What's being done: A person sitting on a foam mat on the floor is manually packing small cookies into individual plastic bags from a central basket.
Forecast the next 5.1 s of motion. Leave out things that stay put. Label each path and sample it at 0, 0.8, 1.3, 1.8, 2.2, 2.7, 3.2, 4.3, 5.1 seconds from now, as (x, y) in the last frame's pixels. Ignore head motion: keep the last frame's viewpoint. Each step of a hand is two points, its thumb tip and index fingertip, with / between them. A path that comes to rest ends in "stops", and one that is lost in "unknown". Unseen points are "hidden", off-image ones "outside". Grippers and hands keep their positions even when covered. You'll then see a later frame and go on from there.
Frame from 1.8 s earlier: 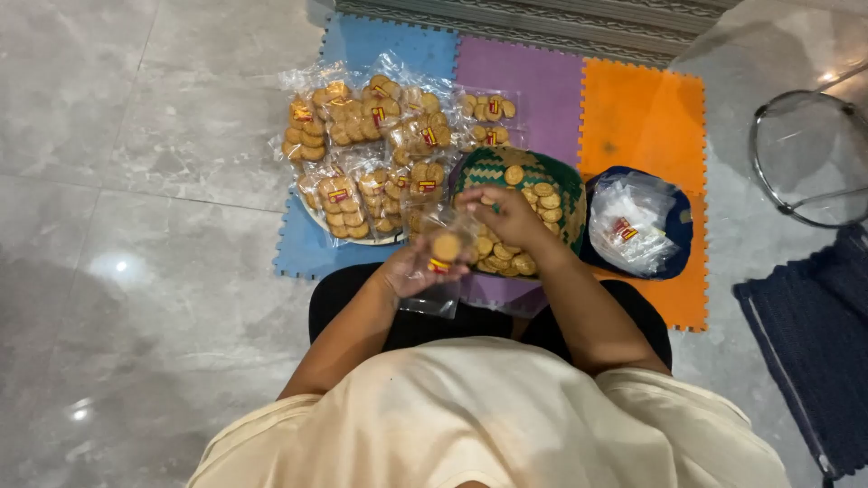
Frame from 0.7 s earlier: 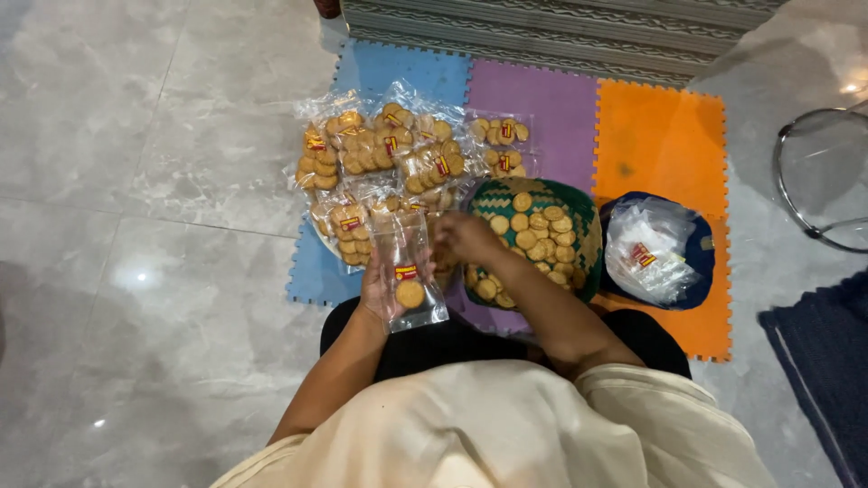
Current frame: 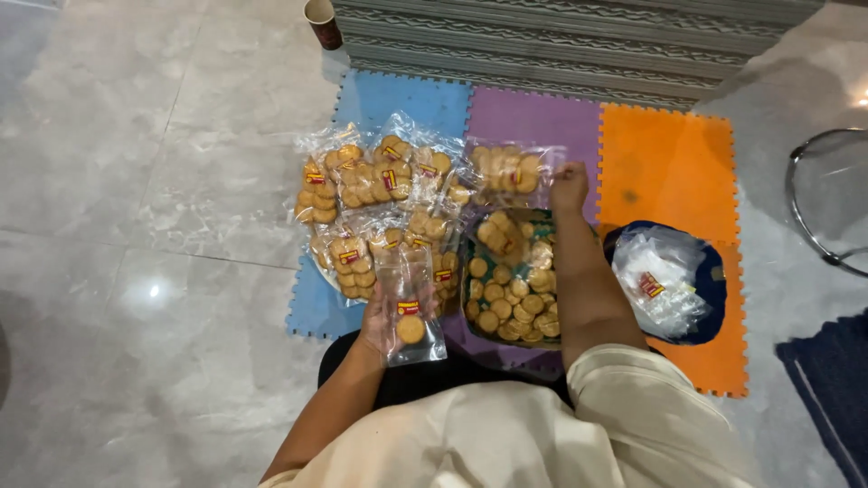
clear plastic bag with red and yellow label: (408, 306) (420, 317) (413, 316) (415, 307) (411, 302) (419, 314) (431, 323) (468, 296) (465, 298)
filled clear packet of cookies: (503, 236) (499, 254) (546, 168) (504, 186) (512, 200) stops
round golden cookie: (411, 328) (417, 342) (412, 339) (411, 329) (410, 325) (418, 335) (425, 343) (462, 296) (456, 294)
round golden cookie: hidden hidden hidden hidden hidden hidden (482, 245) (473, 293) (460, 289)
left hand: (375, 281)/(415, 270) (390, 291)/(426, 280) (385, 288)/(422, 276) (388, 278)/(425, 269) (381, 273)/(418, 264) (388, 282)/(421, 270) (412, 293)/(438, 286) (453, 304)/(447, 279) (455, 311)/(443, 279)
right hand: (562, 165)/(560, 167) (506, 275)/(519, 255) (540, 188)/(553, 176) (513, 174)/(516, 165) (536, 274)/(544, 272) (499, 283)/(502, 270) (492, 248)/(499, 225) (495, 304)/(480, 285) (480, 324)/(476, 298)

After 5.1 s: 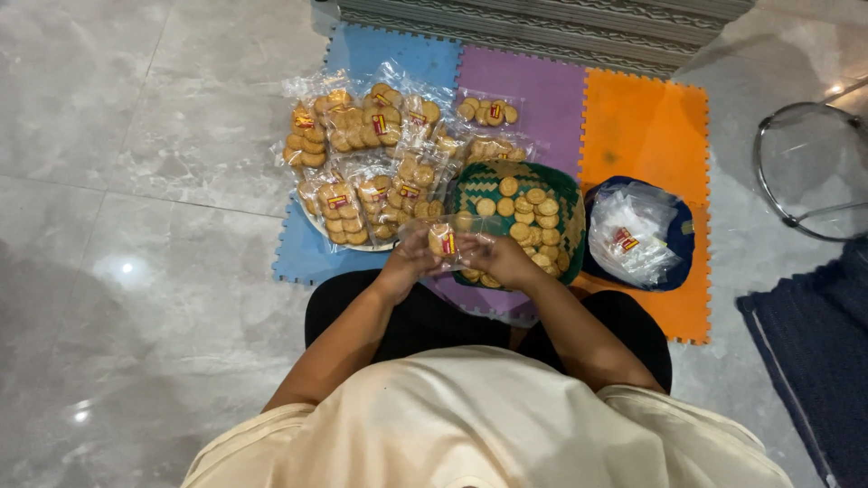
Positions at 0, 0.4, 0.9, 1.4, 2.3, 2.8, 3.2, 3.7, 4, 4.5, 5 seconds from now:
round golden cookie: (443, 236) (441, 239) (442, 246) (441, 251) (428, 244) (427, 242) (428, 246) (432, 240) (432, 237) (453, 244) (448, 251)
left hand: (438, 258)/(426, 228) (430, 247)/(427, 237) (428, 242)/(427, 233) (432, 243)/(431, 233) (437, 264)/(428, 236) (435, 256)/(427, 230) (437, 260)/(434, 235) (430, 256)/(425, 228) (432, 254)/(432, 235) (422, 246)/(423, 232) (432, 263)/(428, 235)
right hand: (462, 268)/(459, 243) (459, 259)/(458, 242) (463, 265)/(459, 246) (463, 261)/(461, 245) (459, 259)/(459, 244) (459, 258)/(452, 241) (460, 264)/(453, 249) (485, 236)/(475, 238) (474, 258)/(465, 245) (472, 244)/(473, 237) (461, 267)/(460, 238)

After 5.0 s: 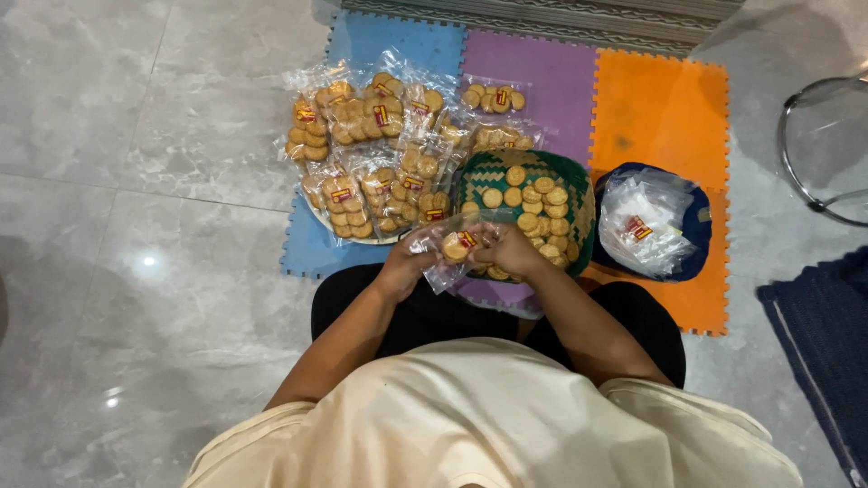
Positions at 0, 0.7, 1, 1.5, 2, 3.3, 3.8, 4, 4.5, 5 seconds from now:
clear plastic bag with red and yellow label: (465, 241) (455, 251) (457, 245) (461, 241) (458, 236) (456, 247) (455, 244) (452, 249) (452, 244) (441, 226)
round golden cookie: (454, 247) (435, 258) (439, 257) (442, 256) (443, 239) (443, 258) (439, 256) (436, 267) (433, 264) (422, 251)
round golden cookie: (456, 244) (438, 255) (440, 254) (444, 252) (445, 233) (437, 244) (436, 240) (429, 248) (421, 243) (407, 233)
left hand: (439, 256)/(435, 228) (431, 240)/(436, 228) (436, 239)/(444, 227) (433, 241)/(440, 229) (423, 236)/(429, 228) (434, 250)/(435, 243) (433, 243)/(435, 238) (441, 247)/(441, 239) (436, 252)/(431, 243) (421, 236)/(421, 230)
right hand: (468, 260)/(467, 231) (466, 264)/(458, 253) (470, 250)/(465, 243) (478, 245)/(471, 242) (486, 256)/(483, 246) (471, 261)/(464, 248) (467, 258)/(460, 238) (462, 261)/(452, 241) (466, 260)/(460, 248) (535, 209)/(535, 210)

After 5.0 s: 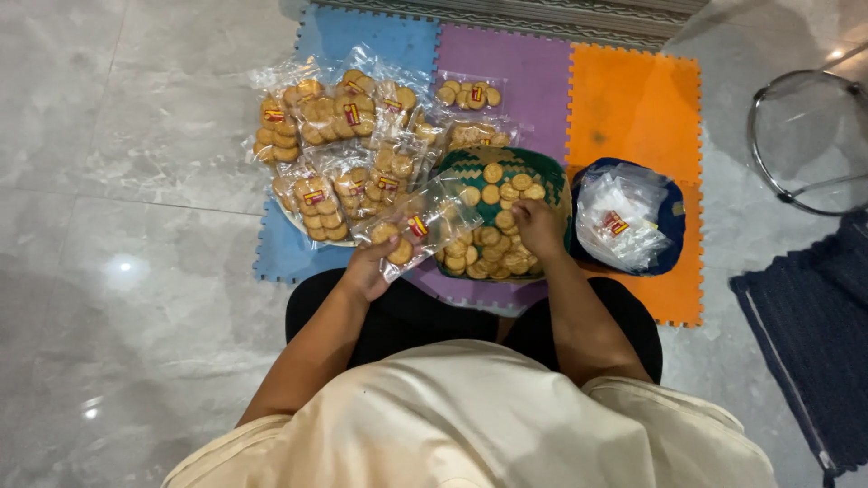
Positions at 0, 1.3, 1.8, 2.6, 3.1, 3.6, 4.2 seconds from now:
clear plastic bag with red and yellow label: (418, 226) (418, 229) (421, 233) (431, 245) (429, 243) (429, 245) (417, 230)
round golden cookie: hidden (521, 199) (495, 195) (432, 246) (425, 244) (422, 256) (411, 245)
left hand: (398, 238)/(398, 231) (396, 240)/(396, 233) (397, 244)/(399, 231) (411, 249)/(413, 235) (410, 248)/(408, 235) (410, 251)/(406, 237) (398, 241)/(393, 228)
right hand: (513, 208)/(513, 208) (528, 200)/(530, 198) (505, 195)/(516, 183) (455, 253)/(448, 234) (453, 248)/(439, 235) (466, 264)/(445, 252) (451, 264)/(458, 253)

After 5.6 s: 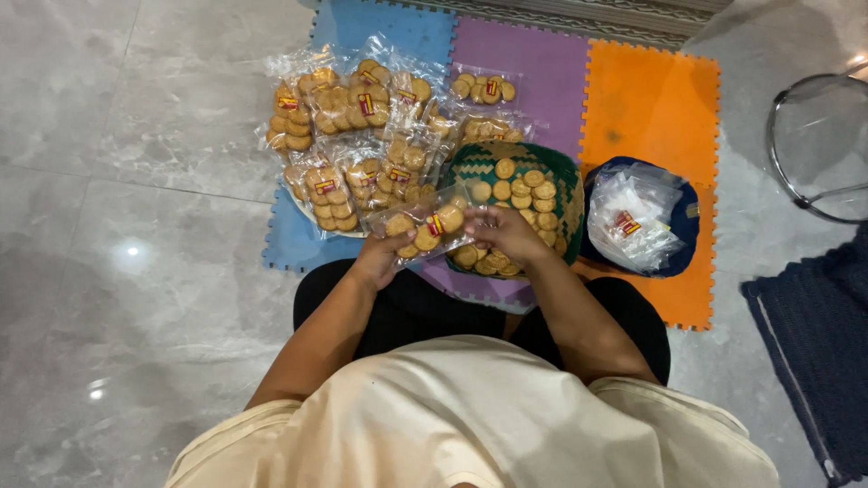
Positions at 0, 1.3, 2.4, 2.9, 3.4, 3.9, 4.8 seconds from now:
clear plastic bag with red and yellow label: (433, 225) (441, 231) (456, 281) (441, 249) (429, 234) (430, 237) (446, 258)
left hand: (412, 237)/(407, 226) (431, 249)/(423, 230) (450, 279)/(454, 269) (444, 264)/(444, 248) (435, 249)/(431, 227) (435, 253)/(434, 233) (450, 278)/(455, 249)
right hand: (469, 231)/(467, 211) (455, 231)/(457, 219) (463, 266)/(453, 264) (520, 199)/(521, 197) (499, 239)/(508, 230) (514, 231)/(515, 233) (489, 208)/(494, 191)

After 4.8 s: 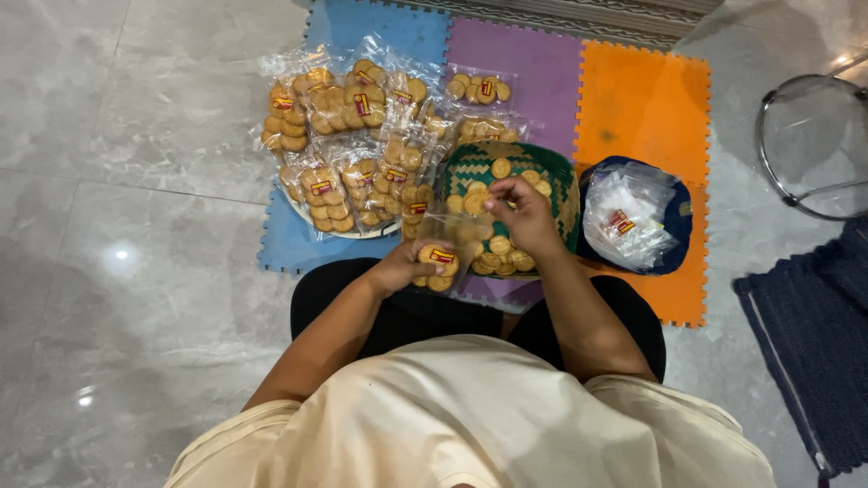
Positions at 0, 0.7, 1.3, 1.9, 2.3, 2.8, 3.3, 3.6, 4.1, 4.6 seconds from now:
round golden cookie: (477, 202) (468, 227) (461, 249) (455, 248) (446, 237) (445, 235) (453, 245) (454, 247) (458, 253) hidden
round golden cookie: hidden hidden hidden hidden hidden hidden (475, 187) (460, 211) (452, 231) (443, 240)
left hand: (446, 275)/(450, 246) (447, 271)/(452, 246) (447, 273)/(448, 245) (443, 269)/(446, 237) (441, 257)/(441, 225) (439, 250)/(437, 226) (446, 259)/(448, 235) (449, 263)/(449, 239) (451, 263)/(450, 246) (456, 263)/(452, 246)
right hand: (484, 205)/(489, 188) (468, 235)/(456, 221) (470, 244)/(459, 233) (468, 231)/(456, 234) (511, 242)/(507, 232) (498, 251)/(497, 240) (484, 186)/(485, 171) (466, 213)/(465, 205) (454, 232)/(456, 217) (455, 230)/(451, 217)

